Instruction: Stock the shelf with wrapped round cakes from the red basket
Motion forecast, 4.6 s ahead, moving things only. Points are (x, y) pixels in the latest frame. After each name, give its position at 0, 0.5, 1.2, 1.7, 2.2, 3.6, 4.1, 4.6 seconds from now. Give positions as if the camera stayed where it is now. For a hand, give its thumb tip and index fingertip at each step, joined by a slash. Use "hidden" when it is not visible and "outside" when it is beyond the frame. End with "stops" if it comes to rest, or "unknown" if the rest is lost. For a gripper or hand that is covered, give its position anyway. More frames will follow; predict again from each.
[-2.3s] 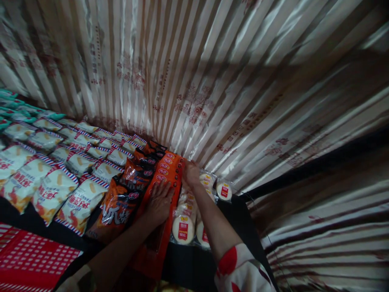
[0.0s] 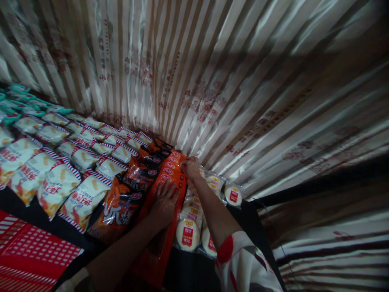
left hand: (175, 203)/(180, 191) (175, 202)/(180, 191) (175, 203)/(180, 191) (175, 202)/(180, 191) (175, 201)/(180, 191) (207, 248)/(216, 249) unknown
right hand: (182, 165)/(180, 165) (183, 164)/(182, 165) (183, 165)/(183, 165) (189, 162)/(185, 161) (197, 181)/(190, 176) (229, 270)/(225, 249) outside outside

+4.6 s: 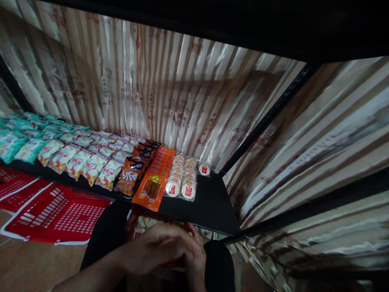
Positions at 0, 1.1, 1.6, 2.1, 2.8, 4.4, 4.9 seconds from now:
left hand: (182, 236)/(197, 232) (182, 207)/(183, 194) (185, 202)/(184, 189) (186, 200)/(184, 190) (186, 200)/(184, 189) (186, 201)/(189, 191) (187, 200)/(189, 192)
right hand: (190, 236)/(188, 226) (196, 229)/(196, 219) (183, 182)/(184, 175) (174, 170)/(177, 166) (175, 169)/(176, 166) (198, 175)/(198, 174) (198, 170)/(197, 168)

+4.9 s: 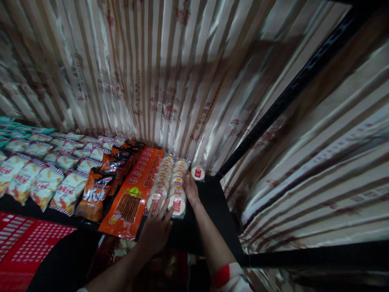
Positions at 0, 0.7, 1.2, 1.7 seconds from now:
right hand: (188, 175)/(187, 172) (186, 169)/(186, 166) (204, 177)/(204, 175) (198, 174)/(198, 171)

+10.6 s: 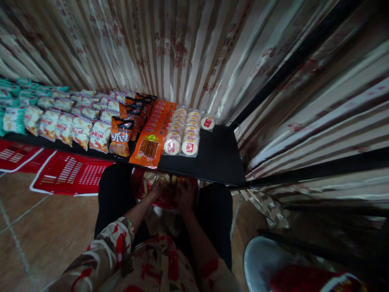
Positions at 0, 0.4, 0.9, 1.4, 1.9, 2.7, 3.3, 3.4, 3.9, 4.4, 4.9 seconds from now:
wrapped round white cake with red label: hidden hidden hidden (169, 190) (174, 192) (193, 181) (198, 178) (198, 177) (197, 174) (209, 168) (218, 154)
right hand: (180, 190)/(177, 182) (178, 194)/(176, 185) (180, 192)/(178, 188) (176, 191)/(173, 188) (179, 192)/(177, 187) (202, 184)/(198, 183) (200, 185)/(198, 185) (199, 185)/(197, 184) (210, 180)/(212, 173) (217, 170)/(214, 167) (223, 157)/(222, 155)

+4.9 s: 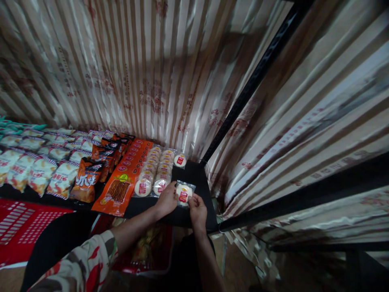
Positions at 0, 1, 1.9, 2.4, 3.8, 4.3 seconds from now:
wrapped round white cake with red label: (184, 195) (184, 168) (181, 162) (181, 161) (179, 164) (179, 164)
left hand: (176, 196)/(177, 183) (185, 176)/(184, 171) (185, 170)/(184, 168) (185, 169)/(184, 166) unknown
right hand: (190, 197)/(190, 194) (189, 170)/(189, 170) (186, 165)/(186, 165) (185, 164)/(186, 164) (182, 190)/(181, 184) (176, 208)/(174, 199)

